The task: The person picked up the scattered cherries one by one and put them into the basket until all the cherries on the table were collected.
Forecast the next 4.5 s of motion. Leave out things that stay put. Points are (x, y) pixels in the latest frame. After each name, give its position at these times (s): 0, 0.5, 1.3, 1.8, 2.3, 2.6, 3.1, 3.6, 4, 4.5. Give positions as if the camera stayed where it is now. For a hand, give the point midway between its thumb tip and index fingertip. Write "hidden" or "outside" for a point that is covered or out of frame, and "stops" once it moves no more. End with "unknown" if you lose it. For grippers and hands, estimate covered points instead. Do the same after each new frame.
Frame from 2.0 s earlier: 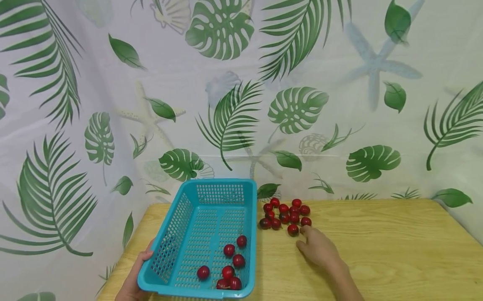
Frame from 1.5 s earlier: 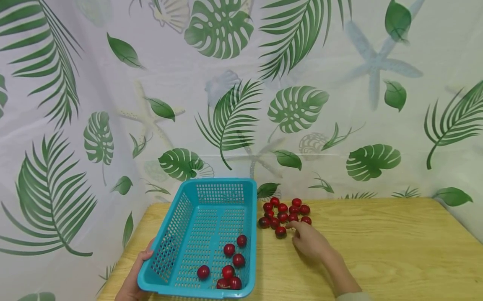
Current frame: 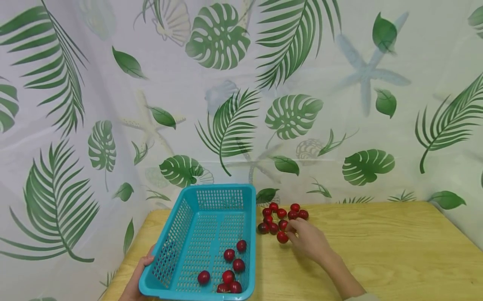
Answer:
bright red cherry: (282, 237) (263, 229) (238, 235) (221, 247) (224, 251) (225, 250) (221, 249) (216, 272) stops
right hand: (291, 228) (272, 220) (247, 225) (229, 235) (232, 237) (232, 236) stops

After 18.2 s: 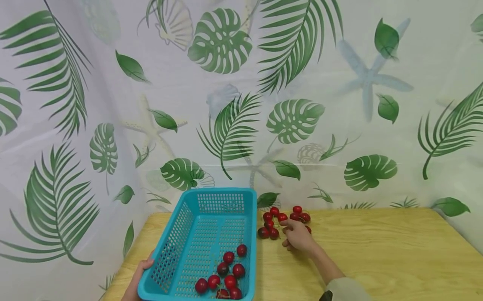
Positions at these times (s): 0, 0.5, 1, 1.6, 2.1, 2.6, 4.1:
dark red cherry: (274, 233) (274, 233) (274, 233) (273, 235) (270, 235) (269, 237) (227, 234)
right hand: (287, 221) (284, 224) (284, 226) (285, 226) (282, 223) (283, 228) (245, 224)

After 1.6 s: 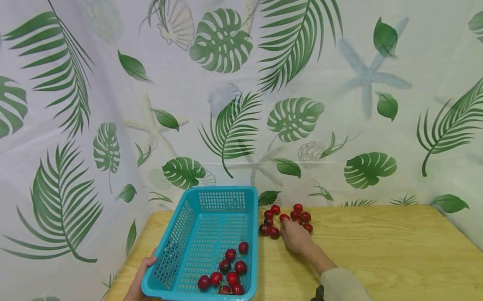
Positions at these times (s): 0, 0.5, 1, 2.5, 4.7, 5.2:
dark red cherry: (274, 232) (272, 232) (270, 235) (229, 231) (220, 249) (208, 220)
right hand: (286, 224) (283, 221) (284, 225) (247, 221) (231, 238) (231, 237)

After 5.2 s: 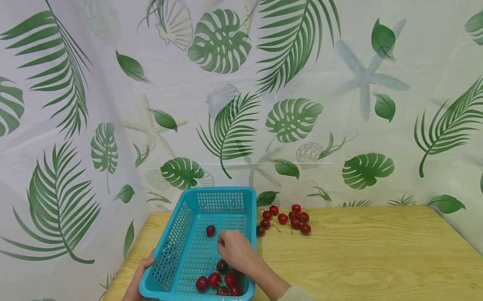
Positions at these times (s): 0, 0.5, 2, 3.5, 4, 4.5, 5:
red cherry with stem: (265, 224) (265, 224) (265, 224) (265, 224) (266, 226) (272, 226) (270, 214)
right hand: (229, 238) (229, 238) (224, 231) (282, 224) (285, 227) (287, 225) (285, 214)

